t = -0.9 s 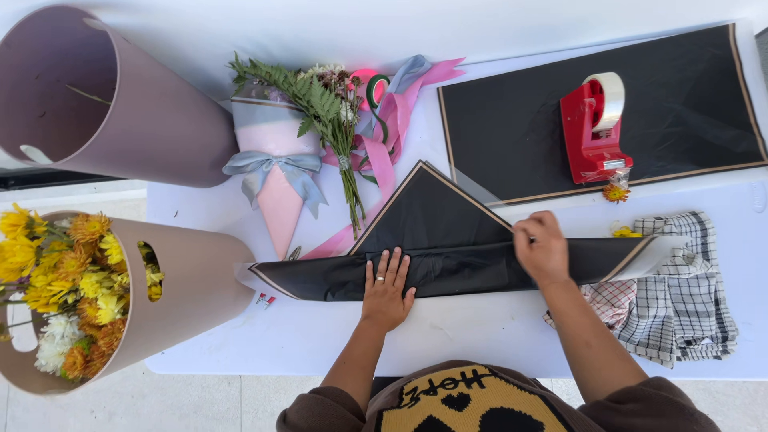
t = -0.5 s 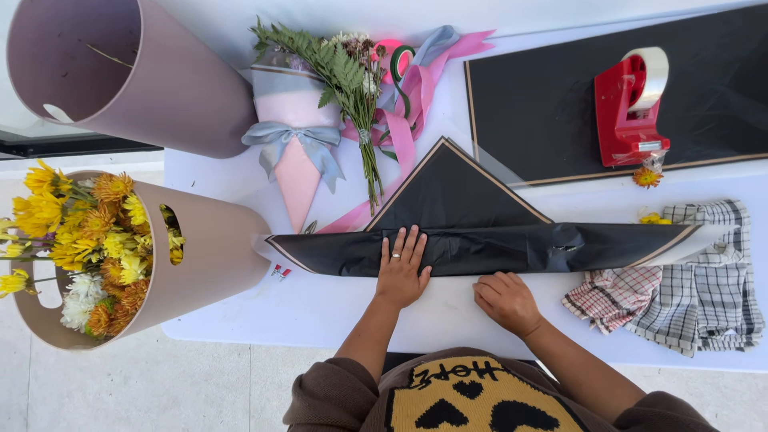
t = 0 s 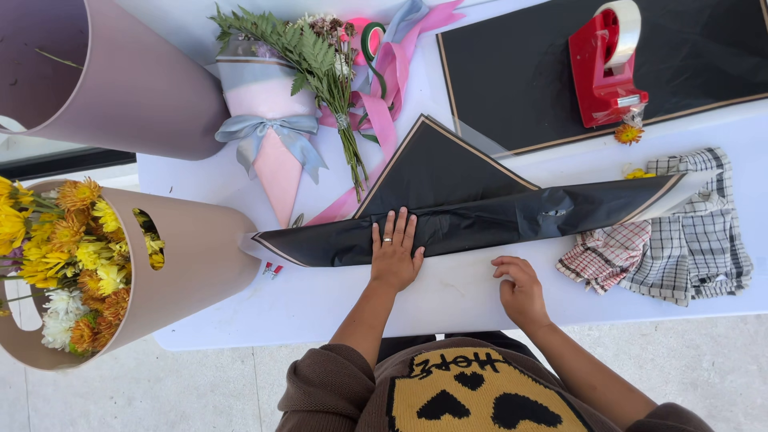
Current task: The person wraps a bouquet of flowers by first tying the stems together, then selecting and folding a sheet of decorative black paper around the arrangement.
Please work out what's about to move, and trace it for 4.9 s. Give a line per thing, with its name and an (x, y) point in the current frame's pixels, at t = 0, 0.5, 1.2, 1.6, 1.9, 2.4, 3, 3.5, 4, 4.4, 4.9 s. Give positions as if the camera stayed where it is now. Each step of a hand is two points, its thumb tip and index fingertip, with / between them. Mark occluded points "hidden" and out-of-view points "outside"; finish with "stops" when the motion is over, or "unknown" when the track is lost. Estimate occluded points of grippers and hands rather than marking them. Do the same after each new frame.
left hand: (421, 249)/(414, 218) (422, 250)/(415, 219) (422, 250)/(415, 219) (421, 251)/(414, 220) (421, 250)/(414, 219) (419, 250)/(414, 219) (420, 249)/(412, 218) (427, 258)/(419, 249) (420, 272)/(417, 271) (429, 291)/(423, 292) (403, 252)/(407, 260)
right hand: (508, 277)/(495, 277) (495, 280)/(486, 280) (502, 284)/(488, 294) (480, 286)/(469, 284) (471, 285)/(465, 280) (463, 270)/(477, 281) (450, 264)/(453, 256) (423, 258)/(425, 247) (428, 247)/(424, 249) (430, 247)/(425, 249) (431, 281)/(428, 257)

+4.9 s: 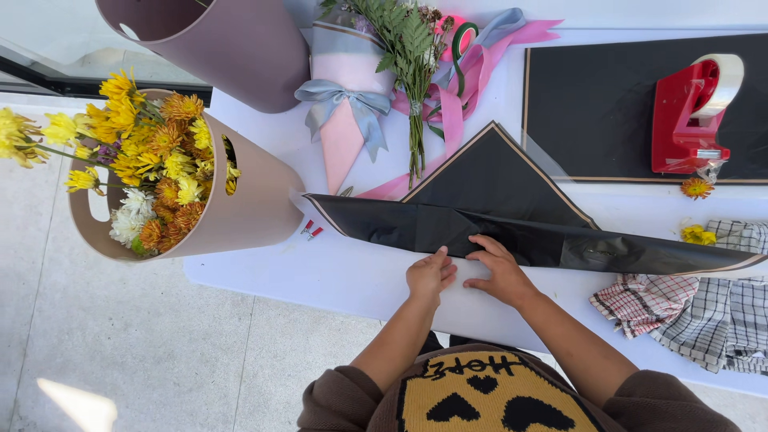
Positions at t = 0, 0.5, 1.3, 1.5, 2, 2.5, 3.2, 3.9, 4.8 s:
left hand: (445, 249)/(445, 258) (473, 238)/(464, 243) (464, 241)/(457, 245) (464, 242)/(458, 245) (465, 243)/(460, 245) (464, 243)/(458, 247) (439, 242)/(451, 255) (476, 287)/(485, 245) (469, 257)/(465, 225)
right hand: (464, 284)/(466, 260) (471, 273)/(478, 260) (514, 279)/(510, 270) (514, 277)/(514, 273) (549, 286)/(532, 280) (540, 281)/(540, 277) (482, 270)/(472, 250) (487, 277)/(482, 260) (505, 233)/(509, 231)

